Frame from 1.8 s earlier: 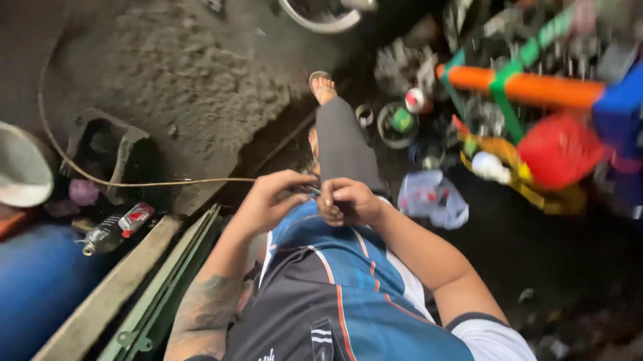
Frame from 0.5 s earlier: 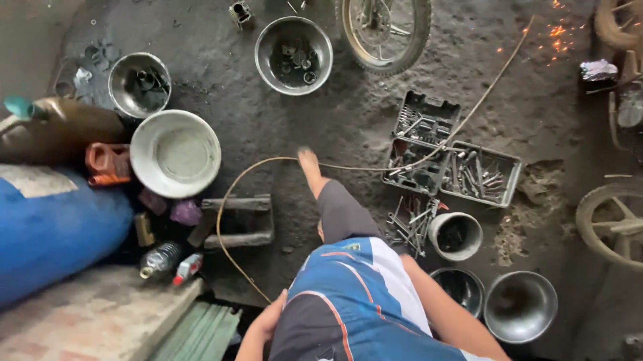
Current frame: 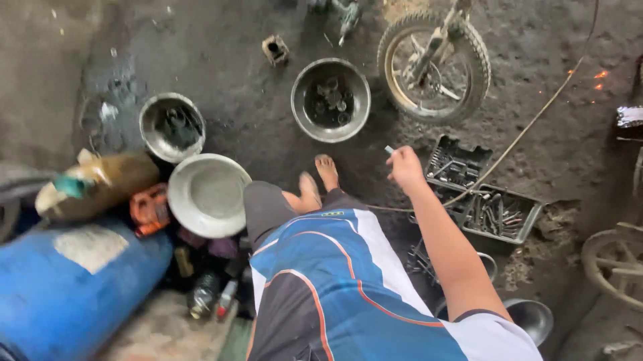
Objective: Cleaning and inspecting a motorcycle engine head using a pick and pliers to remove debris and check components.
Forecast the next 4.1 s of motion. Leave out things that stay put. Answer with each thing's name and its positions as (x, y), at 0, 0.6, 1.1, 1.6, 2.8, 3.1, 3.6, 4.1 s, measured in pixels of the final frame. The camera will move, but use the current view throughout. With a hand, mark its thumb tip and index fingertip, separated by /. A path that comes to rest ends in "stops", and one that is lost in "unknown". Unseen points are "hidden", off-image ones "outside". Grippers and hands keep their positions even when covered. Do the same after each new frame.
silver bolt: (389, 150) (350, 49) outside outside hidden hidden outside outside
left hand: (254, 307)/(259, 304) outside outside outside outside outside outside outside
right hand: (397, 152)/(395, 154) (296, 160)/(301, 172) outside outside outside outside outside outside

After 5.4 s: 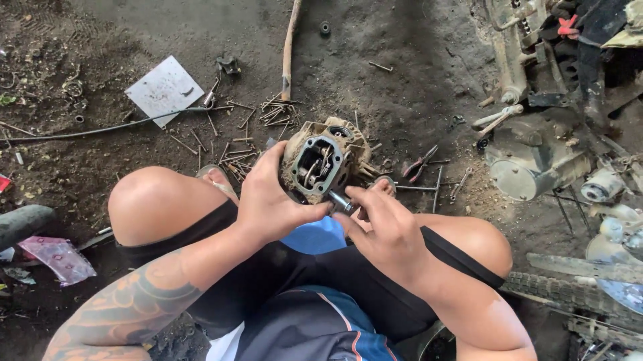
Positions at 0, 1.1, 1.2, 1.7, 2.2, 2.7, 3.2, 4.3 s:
motorcycle cylinder head: (323, 162) (323, 165) (324, 165) (326, 167) (336, 192) (357, 221) (350, 227) (354, 205)
silver bolt: (341, 202) (339, 202) (339, 201) (334, 202) (335, 226) (348, 269) (352, 273) (338, 259)
left hand: (333, 203)/(291, 142) (328, 206)/(287, 146) (327, 206)/(287, 146) (324, 210)/(290, 147) (325, 231)/(313, 168) (346, 275)/(329, 222) (347, 279)/(336, 225) (339, 264)/(321, 206)
right hand: (335, 211)/(348, 190) (335, 210)/(349, 200) (334, 209)/(348, 205) (336, 206)/(340, 208) (328, 240)/(340, 249) (344, 278)/(357, 294) (350, 279)/(362, 297) (337, 269)/(345, 258)

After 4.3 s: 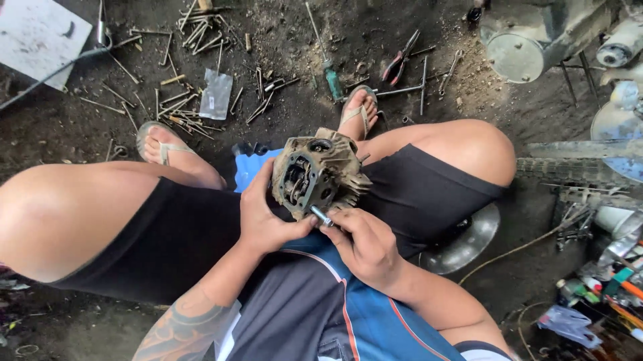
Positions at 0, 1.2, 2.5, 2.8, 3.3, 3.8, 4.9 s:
motorcycle cylinder head: (315, 174) (327, 185) (328, 180) (323, 180) stops
silver bolt: (320, 216) (341, 218) (340, 215) (347, 221) (349, 222) (349, 221) (370, 224)
left hand: (323, 218)/(287, 154) (325, 223)/(300, 166) (328, 220)/(300, 160) (323, 219)/(296, 160) stops
right hand: (321, 226)/(327, 213) (325, 249)/(343, 250) (326, 221)/(342, 239) (346, 224)/(344, 216) (332, 231)/(344, 212) (332, 231)/(346, 213) (355, 230)/(362, 234)

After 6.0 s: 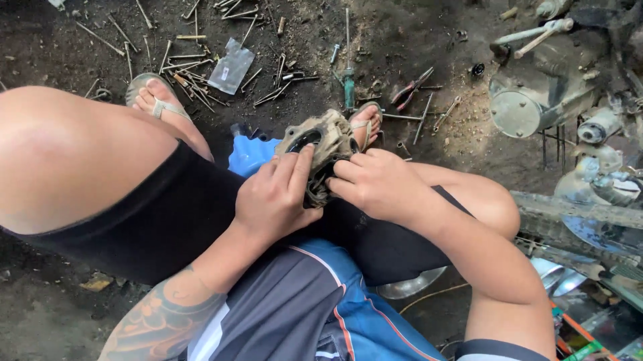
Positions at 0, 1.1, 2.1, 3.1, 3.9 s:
motorcycle cylinder head: (318, 152) (299, 105) (311, 66) (308, 57) (311, 51)
red and black needle-nose pliers: (411, 89) (411, 89) (421, 111) (355, 68) (332, 54)
left hand: (329, 194)/(309, 147) (302, 122)/(272, 103) (305, 101)/(294, 50) (314, 90)/(300, 57) (318, 83)/(298, 32)
right hand: (328, 189)/(344, 185) (420, 128)/(424, 124) (415, 117)/(414, 122) (354, 80)/(368, 87) (336, 54)/(350, 65)

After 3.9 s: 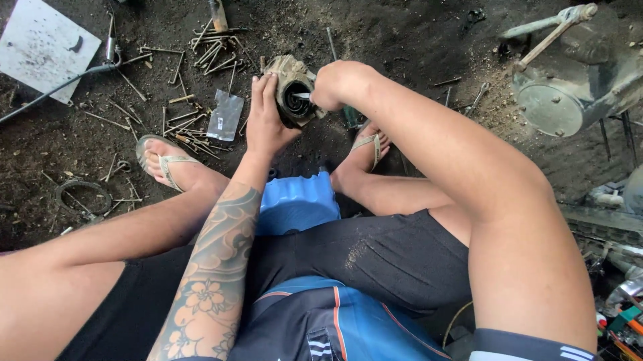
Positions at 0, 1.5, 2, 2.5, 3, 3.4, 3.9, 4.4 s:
red and black needle-nose pliers: (307, 96) (309, 94) (307, 91) (312, 91) (316, 85) (309, 93) (313, 89) (315, 89)
left hand: (306, 120)/(272, 76) (305, 119)/(278, 76) (304, 121)/(279, 73) (307, 120)/(282, 71) (306, 122)/(291, 68) (313, 119)/(285, 70) (323, 109)/(289, 67) (322, 108)/(290, 66)
right hand: (312, 94)/(333, 98) (333, 95)/(324, 94) (320, 103)/(324, 84) (323, 97)/(326, 82) (336, 83)/(332, 75) (323, 92)/(327, 88) (327, 85)/(331, 80) (335, 88)/(336, 85)

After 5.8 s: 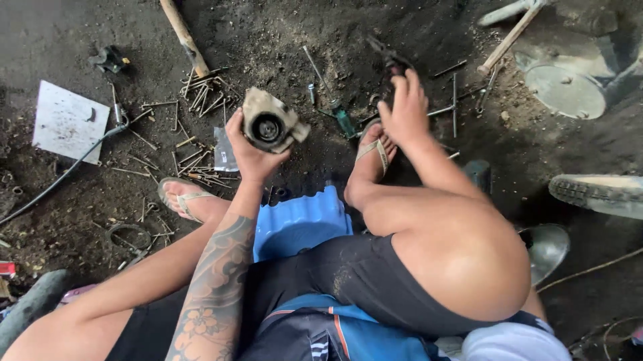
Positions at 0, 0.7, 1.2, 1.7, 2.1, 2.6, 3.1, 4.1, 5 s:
motorcycle cylinder head: (271, 121) (255, 59) (255, 59) (255, 59) (255, 59) (263, 53) (232, 221) outside outside
red and black needle-nose pliers: (393, 62) (393, 64) (393, 64) (393, 64) (393, 64) (393, 64) (389, 63) (545, 352) outside
left hand: (290, 141)/(241, 113) (231, 90)/(233, 91) (258, 104)/(239, 94) (249, 95)/(245, 91) (252, 97)/(248, 95) (269, 86)/(233, 43) (218, 254)/(236, 244) outside outside
right hand: (381, 106)/(393, 78) (363, 142)/(370, 126) (365, 141)/(371, 126) (366, 140)/(372, 125) (366, 140)/(372, 125) (366, 138)/(370, 126) (380, 93)/(389, 76) outside outside

